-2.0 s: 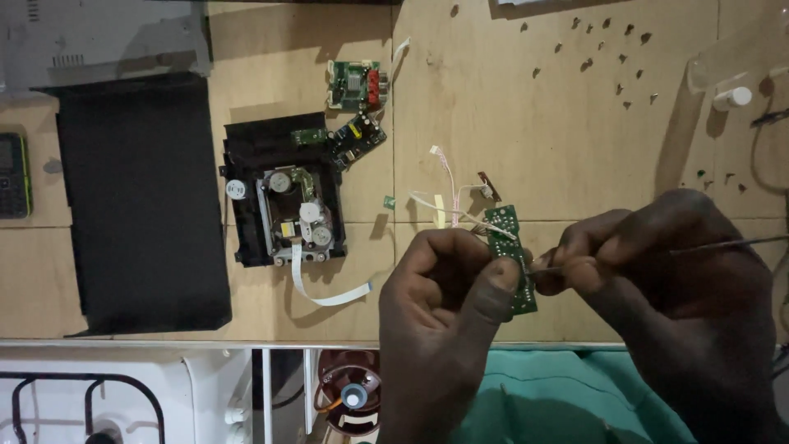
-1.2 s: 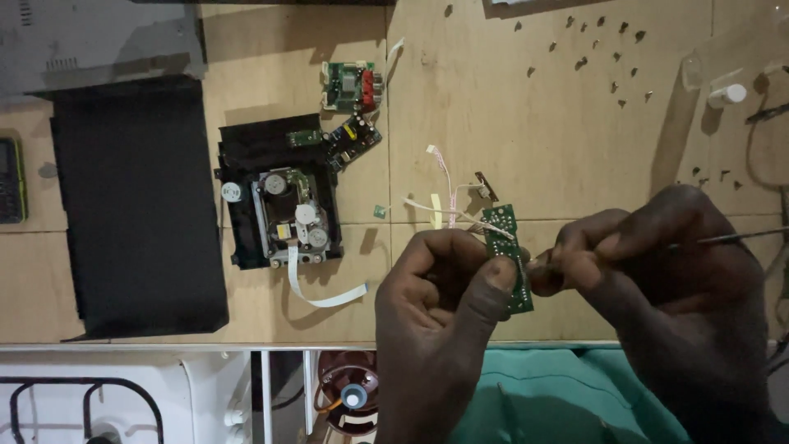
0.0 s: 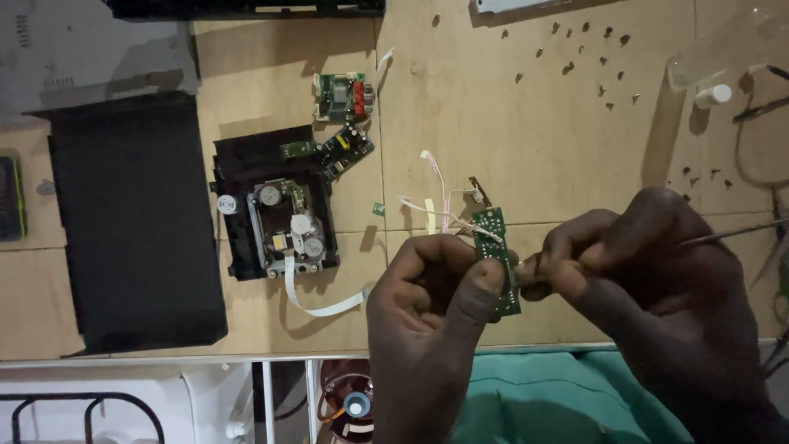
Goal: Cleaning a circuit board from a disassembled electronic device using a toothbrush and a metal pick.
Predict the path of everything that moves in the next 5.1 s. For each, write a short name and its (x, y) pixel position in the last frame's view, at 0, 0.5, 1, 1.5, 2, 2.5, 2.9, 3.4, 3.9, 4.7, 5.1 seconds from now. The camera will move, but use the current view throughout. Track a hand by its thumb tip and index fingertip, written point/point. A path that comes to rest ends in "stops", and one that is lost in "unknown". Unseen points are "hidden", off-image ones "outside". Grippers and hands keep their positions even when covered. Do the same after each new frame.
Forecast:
small green circuit board with wires: (496, 261) (499, 265) (501, 263) (497, 266) (507, 271) (468, 263) (452, 248) (468, 234) (430, 227) (436, 181) (467, 46)
thin metal pick: (653, 248) (664, 244) (678, 237) (682, 243) (707, 224) (570, 185) (584, 187) (584, 187) (584, 187) (584, 187) hidden
white and green toothbrush: hidden hidden hidden hidden (540, 258) (540, 258) (566, 255) (591, 281) (643, 343) (662, 261) (558, 11)
left hand: (493, 265)/(478, 262) (497, 268)/(482, 268) (500, 270)/(478, 270) (494, 269)/(473, 272) (506, 277)/(480, 277) (464, 268)/(445, 272) (444, 261)/(428, 263) (465, 242)/(449, 249) (426, 234)/(414, 238) (435, 188)/(424, 192) (468, 47)/(458, 53)
right hand: (561, 272)/(594, 263) (568, 263)/(600, 259) (580, 258)/(607, 255) (571, 272)/(598, 264) (599, 237)/(624, 236) (560, 237)/(574, 207) (556, 279)/(554, 268) (544, 319)/(544, 292) (610, 362)/(593, 343) (626, 298)/(614, 303) (563, 58)/(557, 66)

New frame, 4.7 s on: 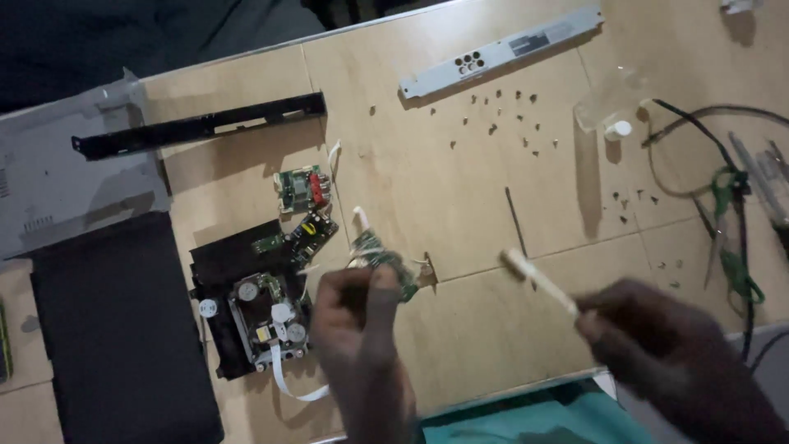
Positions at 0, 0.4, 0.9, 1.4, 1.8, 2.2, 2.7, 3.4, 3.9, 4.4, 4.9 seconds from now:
small green circuit board with wires: (386, 265) (398, 139) (401, 127) (402, 138) stops
white and green toothbrush: (574, 307) (452, 116) (443, 108) (452, 133) (463, 141) (459, 155) (462, 170) (495, 149) (489, 144) stops
left hand: (386, 273)/(378, 276) (397, 140)/(392, 144) (397, 130)/(393, 135) (391, 139)/(390, 137) (392, 140)/(395, 138) (395, 142)/(397, 137) stops
right hand: (580, 330)/(573, 335) (478, 134)/(476, 139) (480, 137)/(480, 132) (465, 143)/(461, 140) (471, 144)/(467, 149) (468, 151)/(465, 159) (461, 168)/(470, 184) (493, 152)/(498, 171) (489, 146)/(489, 162) stops

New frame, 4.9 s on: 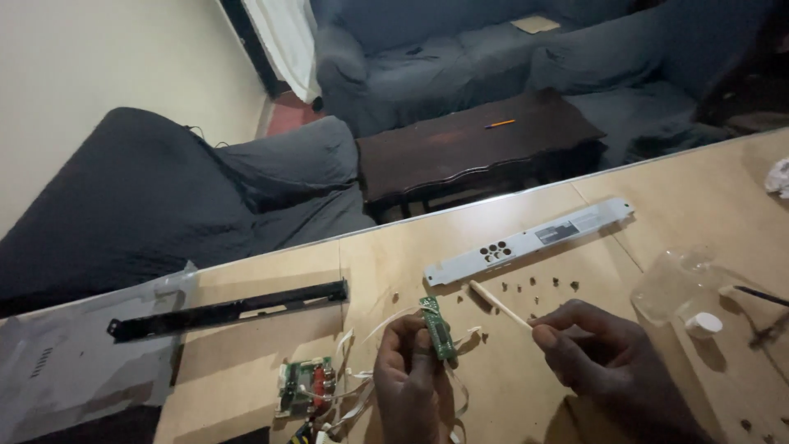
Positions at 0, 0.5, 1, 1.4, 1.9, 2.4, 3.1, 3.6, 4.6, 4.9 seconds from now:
small green circuit board with wires: (438, 328) (440, 328) (449, 331) (462, 332) (469, 338) (468, 343) (458, 340) stops
white and green toothbrush: (533, 329) (510, 361) (522, 352) (522, 339) (516, 364) (546, 331) (549, 323) (560, 353) (581, 314) (636, 384)
left hand: (427, 331)/(425, 326) (432, 329)/(432, 325) (436, 332)/(437, 328) (449, 330)/(453, 329) (462, 336)/(459, 341) (457, 340)/(455, 347) (457, 338)/(446, 340) (451, 339)/(446, 336) (449, 333)/(445, 330) (436, 330)/(442, 328)
right hand: (539, 334)/(545, 355) (513, 366)/(509, 377) (523, 365)/(524, 380) (525, 350)/(539, 369) (522, 361)/(532, 382) (539, 344)/(543, 356) (546, 341)/(557, 355) (556, 358)/(562, 370) (591, 328)/(587, 344) (656, 407)/(646, 383)

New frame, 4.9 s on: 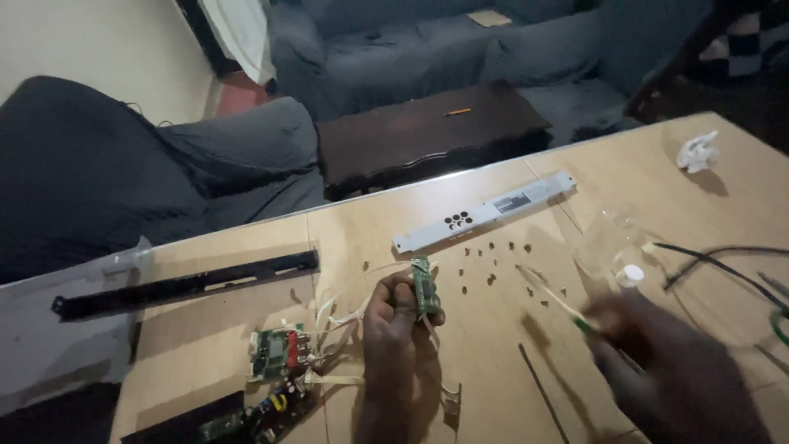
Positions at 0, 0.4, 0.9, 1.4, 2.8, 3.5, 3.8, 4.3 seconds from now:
thin metal pick: (542, 395) (542, 395) hidden hidden (496, 264) (502, 257) (504, 256) (511, 259)
white and green toothbrush: (576, 317) (587, 357) stops
left hand: (405, 281)/(411, 280) (411, 278)/(414, 278) (416, 280)/(414, 282) (416, 286)/(416, 290) (426, 280)/(427, 284) (432, 280)/(427, 289) (435, 281)/(426, 290) (439, 280)/(429, 294)
right hand: (591, 334)/(583, 316) (603, 393)/(611, 375) (579, 393)/(578, 414) (447, 44)/(449, 42) (479, 273)/(492, 268) (481, 272)/(499, 266) stops

